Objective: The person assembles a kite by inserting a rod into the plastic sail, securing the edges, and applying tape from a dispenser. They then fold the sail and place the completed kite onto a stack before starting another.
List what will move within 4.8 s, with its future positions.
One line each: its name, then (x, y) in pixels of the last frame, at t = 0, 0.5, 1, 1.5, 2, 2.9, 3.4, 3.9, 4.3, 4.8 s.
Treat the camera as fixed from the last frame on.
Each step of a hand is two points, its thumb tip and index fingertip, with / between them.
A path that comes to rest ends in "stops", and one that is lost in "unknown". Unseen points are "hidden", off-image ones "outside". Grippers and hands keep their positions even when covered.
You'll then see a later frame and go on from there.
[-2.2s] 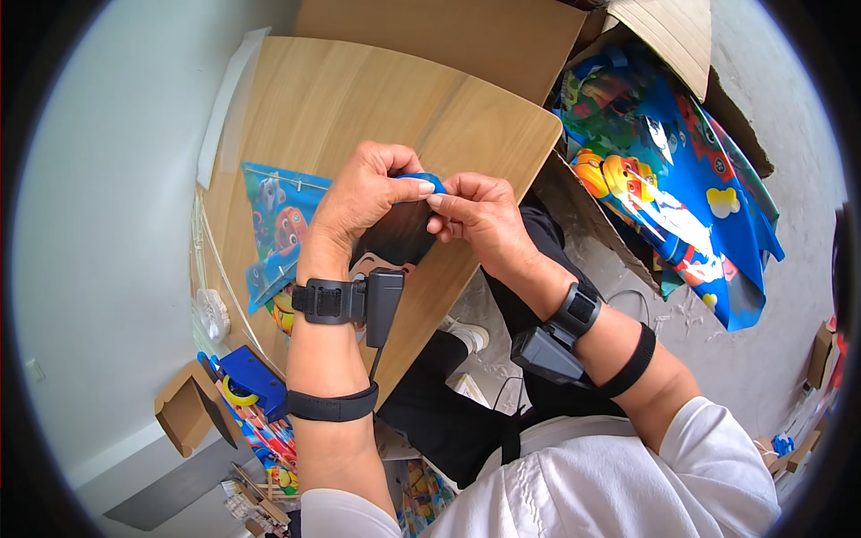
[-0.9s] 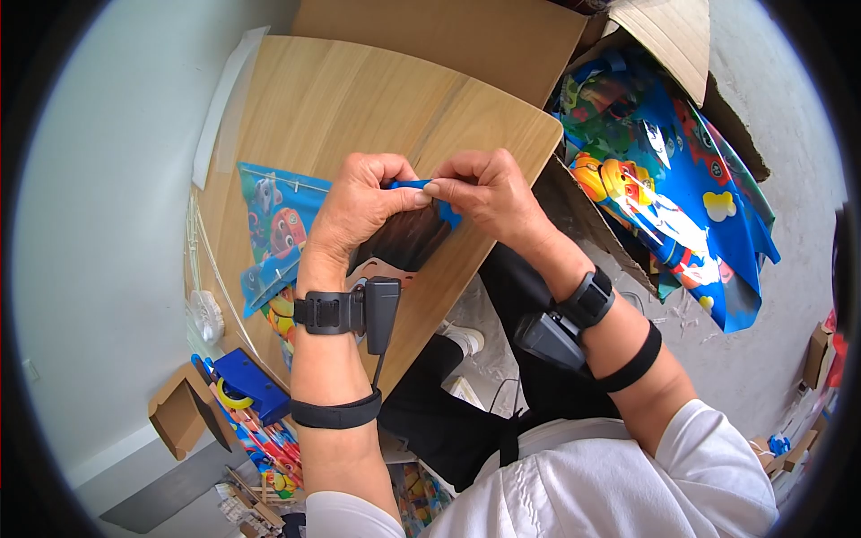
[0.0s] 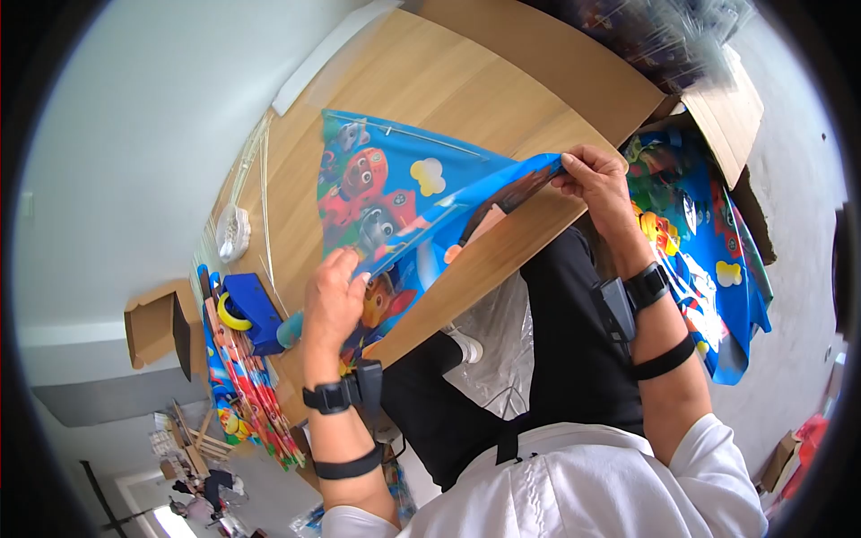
blue cartoon kite: (410, 229) (424, 277) (414, 296) (420, 278) (401, 291) (414, 318) (415, 316) (421, 314) (431, 313) (393, 320)
left hand: (367, 280)/(361, 263) (490, 389)/(485, 388) (467, 429)/(450, 413) (468, 445)/(443, 415) (431, 411)/(413, 389) (433, 472)/(433, 462) (429, 470)/(430, 469) (439, 473)/(441, 476) (428, 470)/(424, 464) (362, 512)/(355, 506)
right hand: (563, 156)/(557, 163) (606, 194)/(589, 193) (504, 396)/(491, 340) (500, 373)/(493, 344) (439, 379)/(414, 368) (496, 199)/(496, 163) (397, 156)/(400, 121) (398, 140)/(401, 123) (499, 154)/(481, 147) (510, 255)/(473, 208)

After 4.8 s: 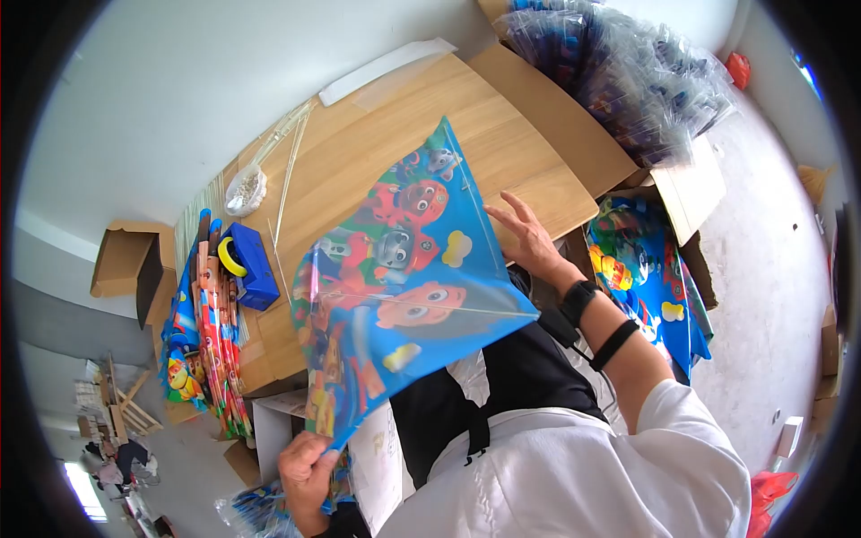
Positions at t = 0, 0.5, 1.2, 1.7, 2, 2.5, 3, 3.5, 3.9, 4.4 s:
blue cartoon kite: (397, 289) (401, 282) (443, 251) (445, 236) (449, 242) (443, 227) stops
blue tape dispenser with yellow tape: (249, 265) (249, 265) (249, 265) (249, 265) (249, 265) (249, 265) (241, 251) stops
thin white rod: (284, 285) (284, 285) (284, 285) (284, 285) (284, 285) (284, 285) (284, 285) (292, 299) (291, 360) (288, 410)
left hand: (339, 454)/(334, 445) (312, 462)/(304, 458) (266, 264)/(266, 269) (303, 232)/(303, 233) (306, 234)/(304, 233) (247, 286)/(210, 290) (250, 274)/(217, 277) (306, 352)/(292, 359) (302, 411)/(300, 412) (324, 471)/(323, 469)
right hand: (504, 252)/(488, 209) (491, 219)/(478, 208) (514, 100)/(517, 94) (506, 118)/(509, 115) (510, 123)/(511, 116) (447, 211)/(441, 185) (428, 245)/(423, 209) stops

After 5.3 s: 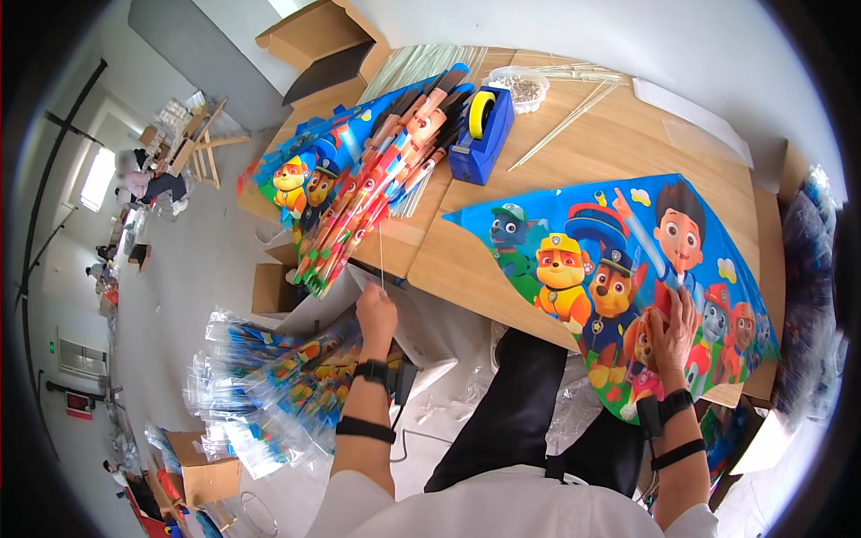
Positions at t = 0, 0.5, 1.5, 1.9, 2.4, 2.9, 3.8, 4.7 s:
blue cartoon kite: hidden hidden hidden hidden (588, 280) (632, 336) (600, 358) (652, 258)
blue cartoon kite: hidden hidden hidden hidden (560, 283) (615, 331) (578, 353) (558, 175)
left hand: (382, 293)/(380, 294) (366, 226)/(361, 224) (414, 197)/(401, 186) (433, 179)/(426, 171) (549, 369)/(544, 366) (591, 360)/(591, 356) (594, 269)/(593, 239) (507, 111)/(551, 77)
right hand: (658, 314)/(674, 290) (658, 313)/(673, 289) (657, 319)/(681, 303) (662, 321)/(683, 304) (664, 315)/(668, 303) (614, 368)/(618, 357) (609, 382)/(607, 379) (720, 244)/(732, 131)

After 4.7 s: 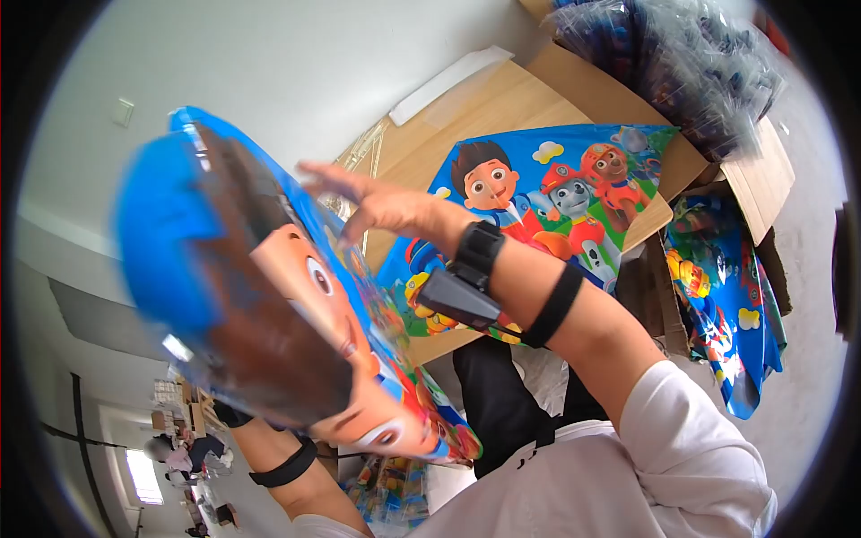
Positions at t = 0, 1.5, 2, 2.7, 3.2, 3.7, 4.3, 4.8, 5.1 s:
blue cartoon kite: (343, 289) (524, 241) (493, 232) (491, 252) (502, 260) (515, 257) (506, 257) (387, 206) (468, 209)
blue cartoon kite: (276, 309) (447, 295) (457, 314) (459, 323) (318, 350) (285, 333) (292, 369) stops
left hand: (234, 317)/(235, 289) (373, 256)/(370, 248) (400, 308)/(392, 285) (420, 352)/(406, 332) (283, 353)/(275, 332) (283, 330)/(270, 323) (297, 329)/(285, 321) (367, 286)/(373, 286) (389, 272)/(416, 263)
right hand: (346, 246)/(306, 184) (560, 140)/(556, 133) (446, 263)/(443, 260) (473, 224)/(476, 232) (583, 169)/(579, 140) (590, 169)/(585, 151) (574, 138)/(576, 130) (404, 186)/(389, 179) (489, 312)/(480, 306)

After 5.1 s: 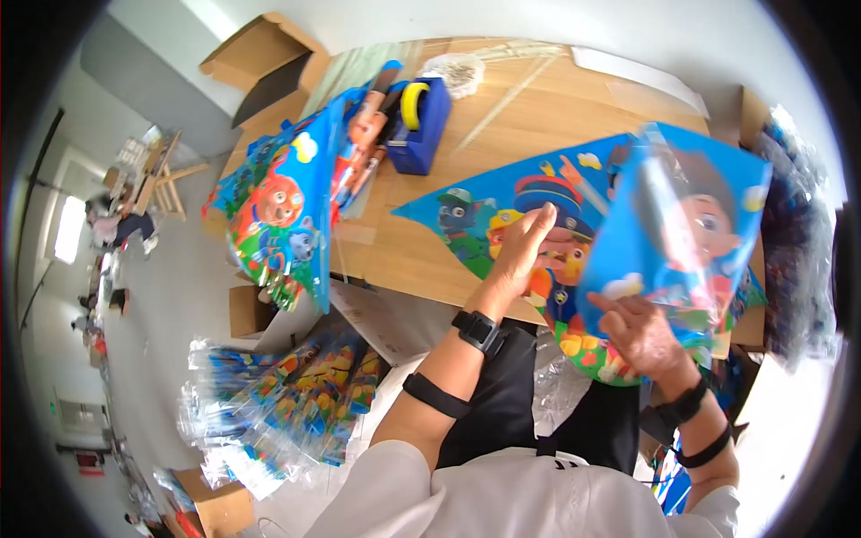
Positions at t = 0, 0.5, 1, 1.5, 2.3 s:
blue cartoon kite: (679, 235) (661, 247) (645, 234) (597, 227) (594, 215)
left hand: (547, 206)/(560, 215) (540, 195)/(525, 158) (565, 189)/(562, 183) (468, 212)/(465, 197) (500, 276)/(498, 248)
right hand: (611, 332)/(615, 323) (615, 346)/(619, 334) (656, 338)/(658, 329) (674, 297)/(675, 293) (651, 314)/(675, 281)

